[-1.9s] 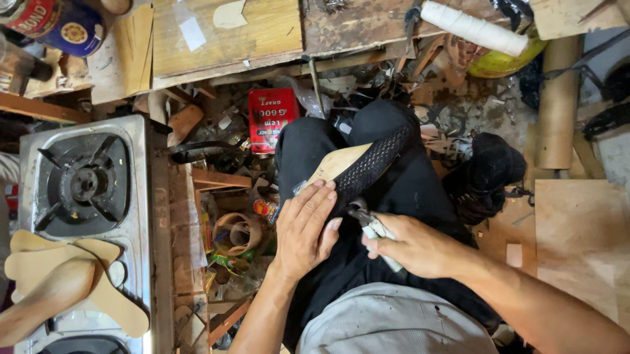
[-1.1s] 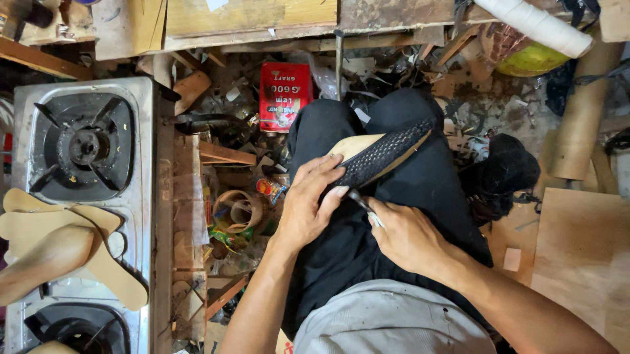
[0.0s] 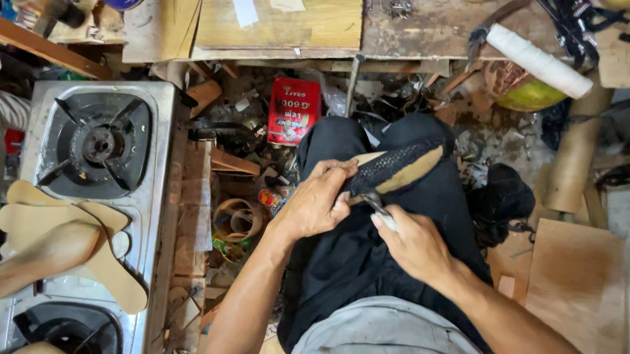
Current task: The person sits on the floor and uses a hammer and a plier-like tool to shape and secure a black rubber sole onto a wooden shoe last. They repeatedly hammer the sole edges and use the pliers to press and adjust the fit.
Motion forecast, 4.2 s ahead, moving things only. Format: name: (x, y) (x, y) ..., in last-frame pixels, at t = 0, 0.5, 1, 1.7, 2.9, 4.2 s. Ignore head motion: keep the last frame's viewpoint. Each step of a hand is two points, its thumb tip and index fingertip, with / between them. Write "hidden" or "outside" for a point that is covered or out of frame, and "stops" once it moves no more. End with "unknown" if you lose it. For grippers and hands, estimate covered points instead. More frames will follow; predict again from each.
black mesh shoe on wooden last: (386, 171) (384, 174) (386, 172) (379, 171) (384, 171) (400, 170)
pliers with white-wrapped handles: (384, 214) (391, 222) (422, 262) stops
hammer with white-wrapped handle: (528, 55) (528, 55) (518, 47) (421, 202) (392, 194) (514, 199)
left hand: (342, 198)/(353, 169) (353, 214)/(353, 169) (350, 200)/(349, 155) (349, 200)/(344, 155) (351, 201)/(342, 154) (378, 172)/(393, 139)
right hand: (375, 221)/(383, 219) (391, 233)/(406, 234) (505, 85)/(519, 55) (399, 208)/(412, 206) (380, 217)/(377, 195) (481, 176)/(472, 186)

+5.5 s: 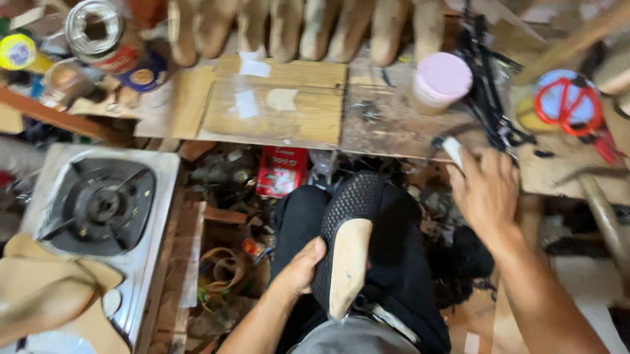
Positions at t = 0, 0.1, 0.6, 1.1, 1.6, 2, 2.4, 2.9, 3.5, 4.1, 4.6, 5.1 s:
black mesh shoe on wooden last: (346, 244) (335, 237) (337, 221) (344, 232) (363, 241) (365, 244) (345, 244) (392, 282) (396, 255) (411, 260) (411, 253) (407, 253)
pliers with white-wrapped handles: (389, 320) (389, 320) (376, 314) (430, 282) (390, 282) (392, 288) (404, 271) (395, 126) (403, 118) (400, 125) stops
thin black strap with buckle: hidden hidden hidden hidden hidden hidden hidden hidden hidden hidden (489, 79) (497, 95)
left hand: (318, 241)/(360, 240) (299, 230)/(354, 240) (296, 218)/(343, 217) (354, 257)/(340, 207) (355, 266)/(362, 219) (356, 271)/(361, 225) (349, 266)/(346, 218) (372, 314)/(378, 278) (402, 300)/(378, 242) (412, 315)/(394, 245) (412, 306)/(391, 243) (409, 307)/(386, 246)
right hand: (452, 172)/(459, 152) (425, 208)/(430, 187) (382, 324)/(377, 297) (444, 293)/(445, 261) (394, 289)/(375, 282) (391, 291)/(377, 287) (396, 270)/(402, 267) (400, 131)/(401, 105) (407, 121)/(416, 102) (495, 90)/(491, 94) (487, 74)/(492, 63) (486, 94)/(487, 93)

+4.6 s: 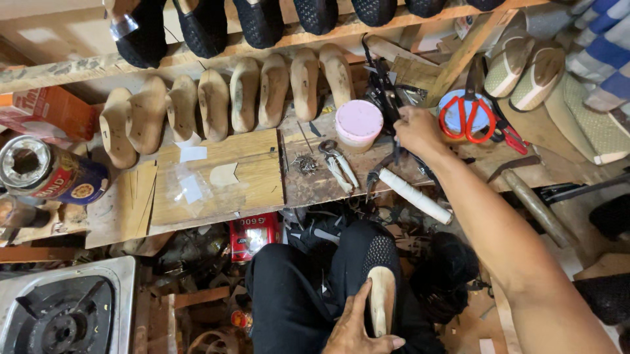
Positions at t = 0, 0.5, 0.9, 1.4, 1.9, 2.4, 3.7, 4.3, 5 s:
thin black strap with buckle: (394, 113) (406, 124) (416, 110) (424, 118) (418, 219) (378, 272) (381, 309) stops
left hand: (397, 344)/(363, 280) (395, 345)/(361, 284) (384, 324)/(366, 272) (417, 181)/(408, 135) (401, 214)/(416, 185) (336, 250)/(349, 231) (354, 307)/(359, 312) (359, 314)/(363, 319) (361, 313)/(364, 320)
right hand: (390, 110)/(392, 99) (397, 126)/(398, 125) (407, 130)/(408, 128) (408, 135)/(412, 134) (418, 241)/(413, 239) (406, 293)/(390, 279) (416, 321)/(416, 322) (417, 329)/(418, 327) (413, 329)/(412, 329)

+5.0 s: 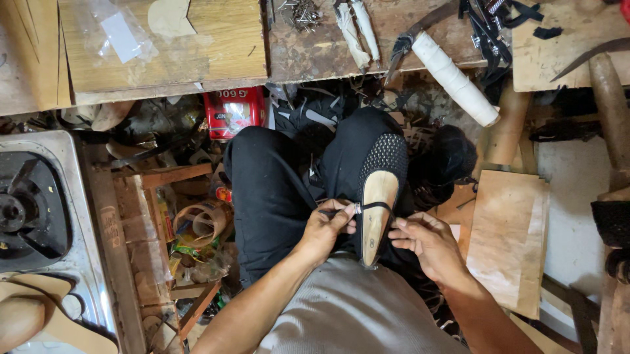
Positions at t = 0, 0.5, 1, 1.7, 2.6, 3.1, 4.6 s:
black mesh shoe on wooden last: (380, 200) (358, 203) (327, 215) (318, 217) (324, 217) (324, 220) (385, 195)
thin black strap with buckle: (375, 205) (351, 213) (318, 239) (318, 246) (316, 246) (317, 250) (374, 202)
left hand: (353, 205)/(356, 211) (337, 205)/(341, 203) (320, 200)/(341, 208) (302, 202)/(336, 214) (311, 211)/(340, 220) (316, 214)/(341, 224) (361, 201)/(353, 204)
right hand: (404, 222)/(402, 221) (377, 229)/(380, 228) (358, 241)/(355, 236) (354, 251)/(353, 251) (360, 254)/(363, 252) (356, 258)/(360, 258) (392, 194)/(381, 182)

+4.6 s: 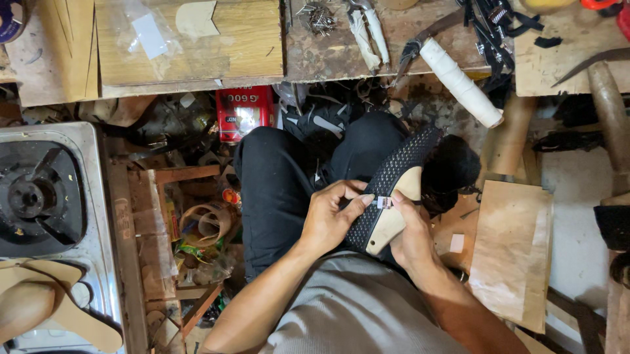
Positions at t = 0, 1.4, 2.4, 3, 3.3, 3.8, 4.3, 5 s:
black mesh shoe on wooden last: (394, 192) (320, 177) (325, 179) (324, 177) (328, 170) (328, 172) (327, 172) (322, 165)
hammer with white-wrapped handle: (454, 76) (454, 76) (454, 76) (454, 76) (451, 63) (358, 201) (363, 191) (378, 181)
thin black strap with buckle: (382, 203) (316, 181) hidden (319, 177) (317, 169) hidden hidden (316, 159)
left hand: (369, 200)/(362, 203) (309, 206)/(294, 150) (318, 206)/(300, 175) (316, 202)/(301, 169) (314, 194)/(301, 161) (315, 199)/(290, 140) (316, 197)/(291, 138) (150, 94)/(134, 84)
right hand: (399, 196)/(388, 185) (312, 190)/(315, 185) (314, 189)/(318, 184) (397, 95)/(404, 82) (442, 68)/(450, 44) (357, 216)/(357, 210) (356, 202)/(356, 193) (356, 191)/(360, 183)

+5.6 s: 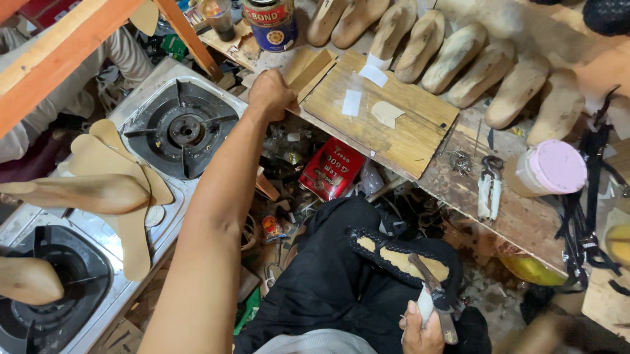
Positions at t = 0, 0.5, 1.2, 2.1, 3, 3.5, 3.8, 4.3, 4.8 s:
hammer with white-wrapped handle: (426, 305) (426, 308) (462, 322) (457, 285) (433, 298) outside (455, 323) (415, 306) (435, 316)
narrow tan cardboard strip: (309, 73) (350, 108) (397, 294) (402, 261) (404, 260) stops
left hand: (298, 98)/(287, 90) (327, 129)/(326, 130) (350, 289)/(367, 261) (374, 245)/(375, 221) (378, 245)/(376, 224) (373, 245)/(370, 227) (370, 242)/(371, 225) (374, 243)/(374, 226) (372, 255)/(375, 228)
right hand: (411, 298)/(424, 282) (394, 305)/(402, 300) (428, 317)/(450, 296) (430, 278)/(449, 260) (411, 307)/(416, 300) (452, 339)/(469, 328) (433, 317)/(448, 306) (396, 310)/(405, 297) (409, 319)/(417, 308)

